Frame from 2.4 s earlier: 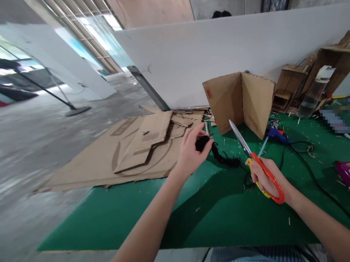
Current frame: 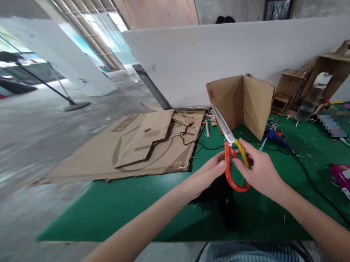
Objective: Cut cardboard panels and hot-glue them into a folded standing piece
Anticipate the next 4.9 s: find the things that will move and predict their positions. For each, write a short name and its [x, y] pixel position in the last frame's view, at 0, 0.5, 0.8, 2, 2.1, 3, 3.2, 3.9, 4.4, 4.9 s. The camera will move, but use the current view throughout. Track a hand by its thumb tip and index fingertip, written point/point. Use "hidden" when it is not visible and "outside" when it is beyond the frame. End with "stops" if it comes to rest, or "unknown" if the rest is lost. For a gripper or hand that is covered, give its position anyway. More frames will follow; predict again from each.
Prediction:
red and yellow handled scissors: [232, 148] [215, 139] [226, 148] [171, 142] [170, 142] [167, 144] stops
black yarn bundle: [221, 196] [218, 173] [228, 180] [279, 178] [287, 170] [335, 140] [327, 89] hidden hidden hidden
black yarn strand: [215, 148] [215, 148] [215, 148] [215, 148] [215, 148] [215, 148] [215, 148] [215, 148] [215, 148] [229, 138]
left hand: [229, 160]/[237, 157] [212, 134]/[218, 144] [219, 139]/[227, 152] unknown
right hand: [235, 158]/[235, 139] [233, 175]/[241, 142] [215, 188]/[216, 165] [274, 173]/[272, 156] [282, 162]/[284, 150] [323, 141]/outside [312, 97]/[343, 81] [253, 85]/[253, 85] [265, 83]/[263, 86] [249, 137]/[242, 134]

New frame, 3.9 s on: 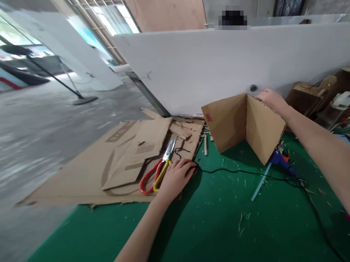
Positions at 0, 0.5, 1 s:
right hand: [260, 99]/[261, 100] [274, 99]/[272, 100] [254, 184]/[246, 176]

